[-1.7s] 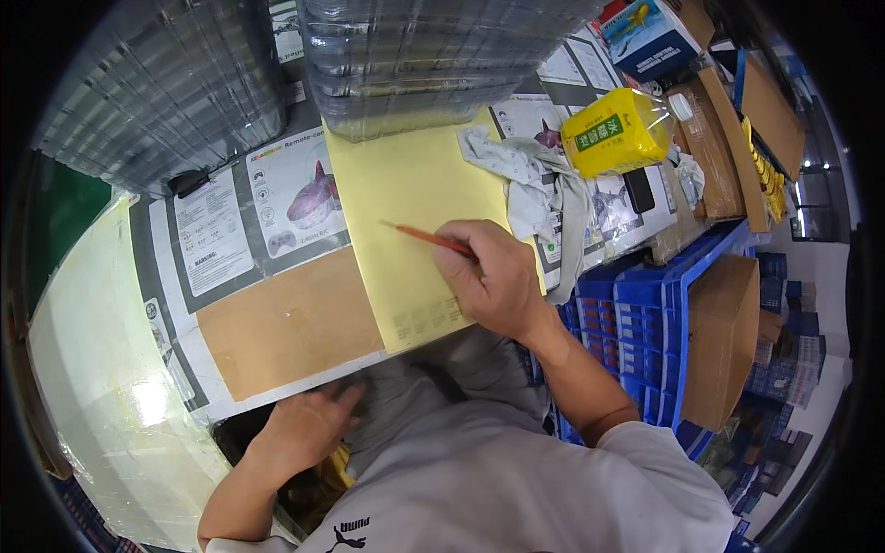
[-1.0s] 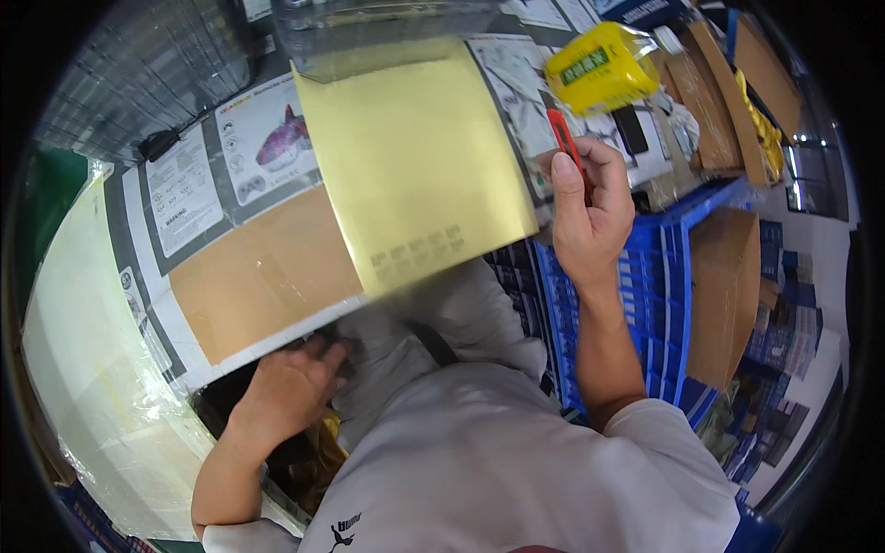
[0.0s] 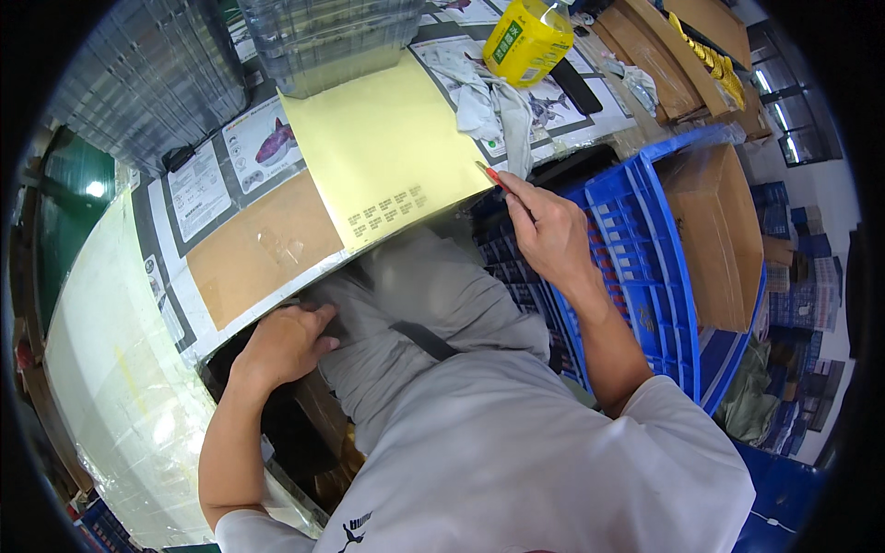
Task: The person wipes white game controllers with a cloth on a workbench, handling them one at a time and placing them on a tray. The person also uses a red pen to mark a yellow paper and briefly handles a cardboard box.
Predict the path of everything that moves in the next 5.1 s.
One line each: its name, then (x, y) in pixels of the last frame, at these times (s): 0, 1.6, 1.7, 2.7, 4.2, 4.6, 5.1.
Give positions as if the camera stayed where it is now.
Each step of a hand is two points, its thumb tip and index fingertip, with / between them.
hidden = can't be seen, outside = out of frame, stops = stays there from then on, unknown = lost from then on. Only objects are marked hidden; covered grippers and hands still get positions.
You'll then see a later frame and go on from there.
red utility knife: (503, 185) (497, 187) (496, 187) (497, 183) (479, 137) (263, 158) (252, 156)
left hand: (331, 343)/(329, 312) (336, 347)/(335, 317) (336, 347)/(334, 318) (336, 347)/(334, 320) (337, 347)/(336, 317) (339, 343)/(339, 312) (358, 324)/(361, 303)
right hand: (516, 198)/(504, 174) (514, 205)/(503, 181) (515, 205)/(503, 181) (515, 201)/(503, 178) (480, 155)/(485, 162) (275, 156)/(284, 147) (468, 184)/(472, 183)

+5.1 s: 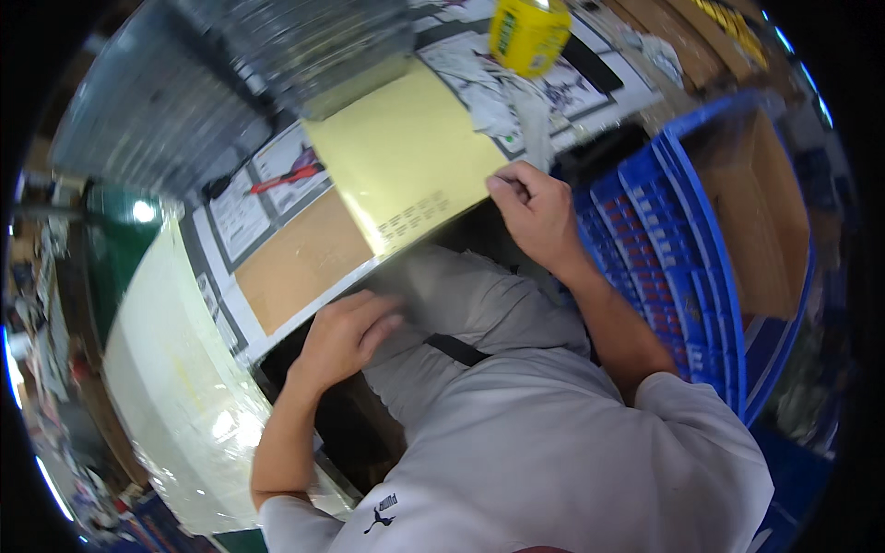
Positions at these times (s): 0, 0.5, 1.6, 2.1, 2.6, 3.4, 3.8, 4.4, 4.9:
yellow sticker sheet: (401, 159) (420, 136) (383, 134) (379, 127) (384, 130) (381, 127) (376, 137) (387, 139) (400, 146)
left hand: (395, 325)/(397, 305) (479, 203)/(469, 161) (436, 148)/(434, 153) (441, 151)/(435, 149) (447, 155)/(446, 146) (449, 150)/(444, 150) (453, 152)/(438, 154) (485, 149)/(456, 143) (419, 371)/(388, 369)
right hand: (488, 183)/(494, 181) (513, 191)/(502, 181) (491, 154)/(496, 147) (455, 113)/(454, 111) (453, 127)/(439, 122) (460, 135)/(438, 118) (470, 140)/(445, 108) (482, 78)/(471, 82) (490, 81)/(486, 89)

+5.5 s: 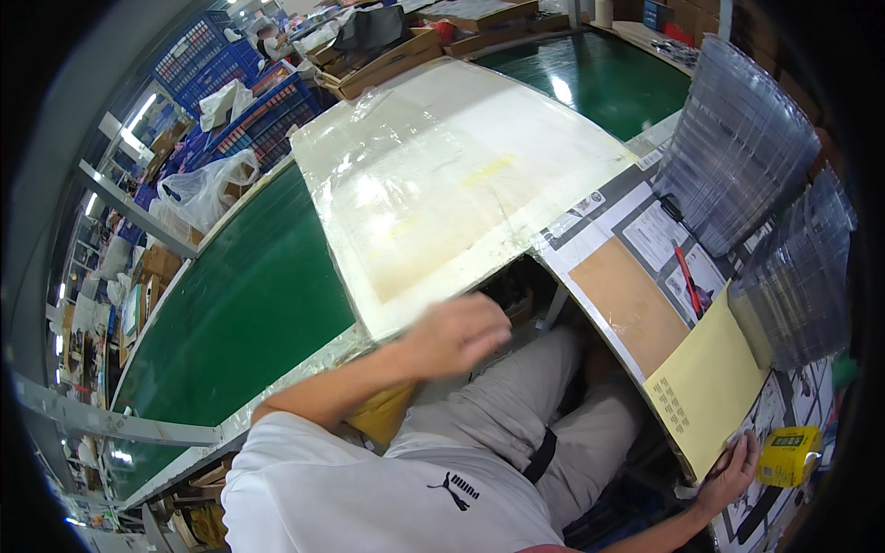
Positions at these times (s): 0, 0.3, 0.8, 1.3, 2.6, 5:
scrap of clear tape: (368, 101) (368, 101) (368, 101) (362, 103) (396, 80) hidden
left hand: (498, 335)/(499, 327) (396, 166)/(392, 156) (368, 118)/(354, 120) (360, 112)/(350, 116) (414, 75)/(412, 78) (356, 100)/(347, 93)
right hand: (745, 439)/(748, 429) (750, 445)/(750, 437) (760, 399)/(757, 400) (426, 255)/(427, 228) (425, 263)/(422, 234) (694, 298)/(702, 301)

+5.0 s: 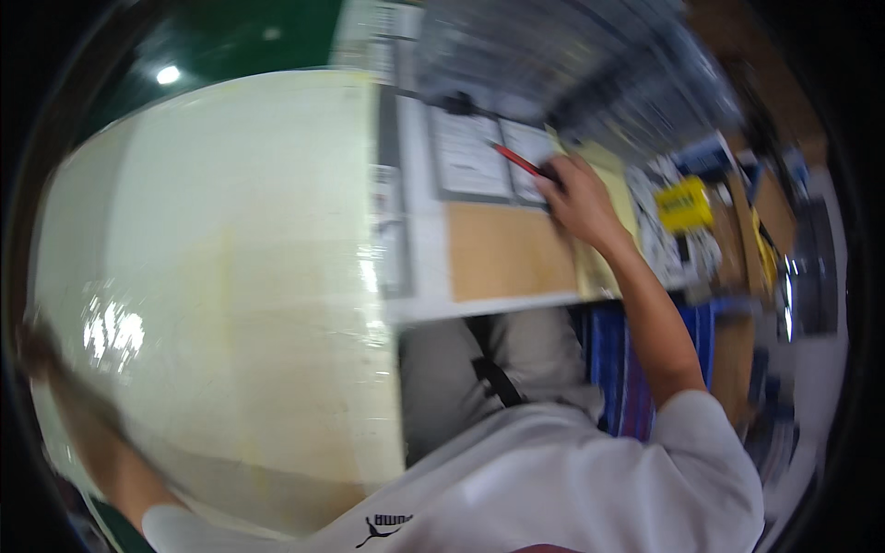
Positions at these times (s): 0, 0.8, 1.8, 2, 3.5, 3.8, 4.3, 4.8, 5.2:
red utility knife: (526, 165) (47, 269) (91, 307) (90, 313) (336, 256) (563, 248) (525, 131) (473, 120) (497, 143)
white game controller: outside outside outside outside outside outside outside outside (180, 552)
left hand: (31, 318)/(21, 320) (20, 297)/(18, 295) unknown
right hand: (550, 185)/(555, 179) (55, 256)/(47, 261) (100, 306)/(100, 297) (102, 313)/(98, 304) (382, 284)/(359, 301) (572, 268)/(546, 265) (537, 135)/(526, 128) (501, 118)/(491, 108) (573, 194)/(562, 175)

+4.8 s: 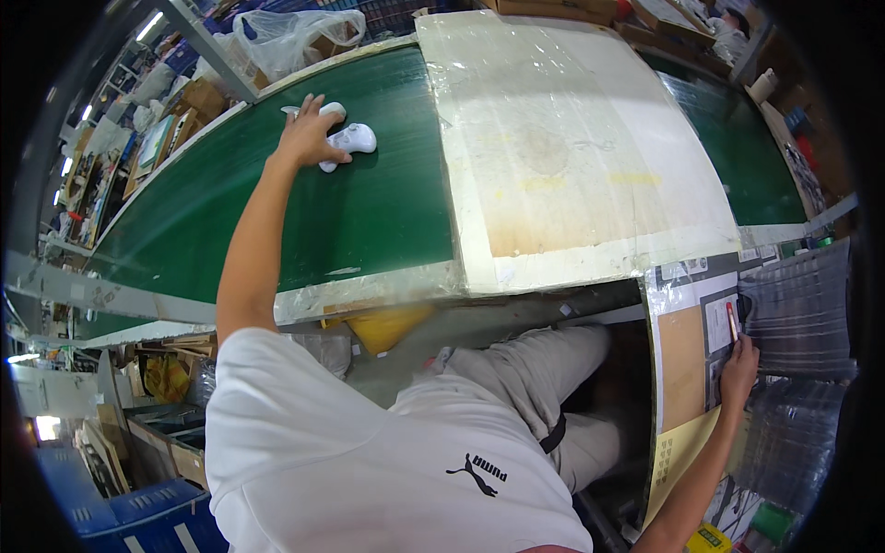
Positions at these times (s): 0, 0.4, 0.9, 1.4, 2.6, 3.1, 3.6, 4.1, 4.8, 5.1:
white game controller: (348, 142) (378, 113) (558, 117) (649, 180) (678, 520) (671, 515) (690, 525) (696, 526) (695, 514) (696, 510)
white spotted toy shark: (321, 113) (338, 136) (530, 148) (581, 154) stops
grey-white wiping cloth: (680, 524) (680, 524) (680, 524) (680, 524) (661, 542) (671, 517) (677, 533) (693, 534) (681, 524) (683, 525)
left hand: (341, 154)/(335, 118) (367, 133)/(359, 123) (530, 127)/(527, 109) (625, 179)/(628, 145) (662, 525)/(683, 504) (656, 524)/(677, 502) (691, 499)/(686, 497) (690, 499)/(688, 491) (690, 499)/(689, 490) (692, 491)/(690, 489)
right hand: (739, 344)/(742, 336) (722, 393)/(730, 380) (673, 490)/(665, 488) (634, 549)/(631, 549) (680, 533)/(684, 519) (676, 520)/(674, 504) (677, 535)/(680, 522) (682, 534)/(696, 528) (674, 526)/(678, 512) (676, 524)/(679, 511)

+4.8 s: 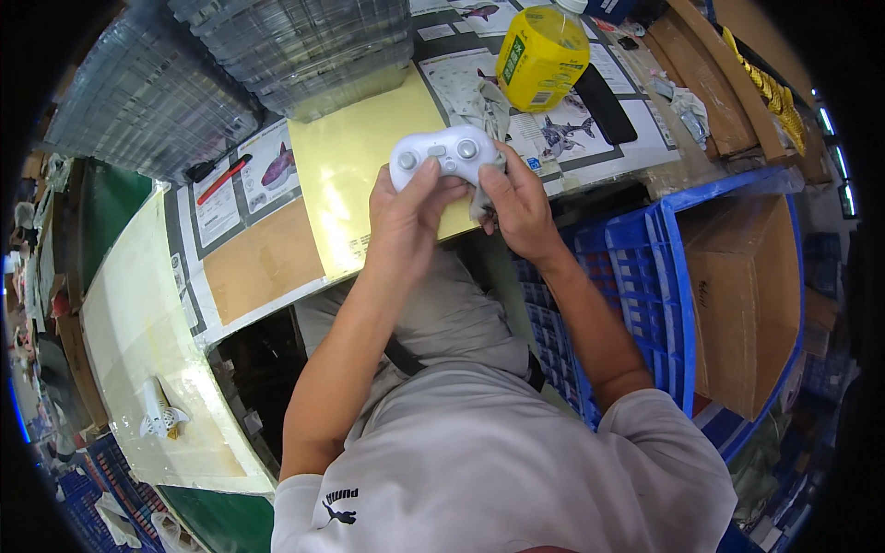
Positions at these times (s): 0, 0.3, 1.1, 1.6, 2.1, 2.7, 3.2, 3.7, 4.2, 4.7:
white game controller: (442, 155) (437, 156) (435, 155) (437, 156) (436, 157) (459, 176) (466, 167) (467, 189) (474, 183) (428, 159)
grey-white wiping cloth: (492, 138) (493, 135) (483, 117) (484, 116) (485, 115) (493, 177) (487, 121) (503, 155) (491, 139) (504, 142)
left hand: (431, 161)/(429, 153) (419, 159)/(428, 150) (419, 159)/(433, 146) (420, 160)/(437, 147) (408, 158)/(433, 144) (454, 172)/(458, 151) (466, 176)/(465, 156) (493, 214)/(465, 163) (470, 213)/(457, 158) (391, 148)/(445, 144)
right hand: (489, 162)/(473, 151) (484, 160)/(470, 151) (475, 140)/(466, 130) (478, 150)/(473, 134) (470, 187)/(475, 131) (489, 147)/(475, 154) (490, 143)/(478, 133) (484, 158)/(480, 147) (508, 115)/(490, 116) (541, 107)/(514, 113)

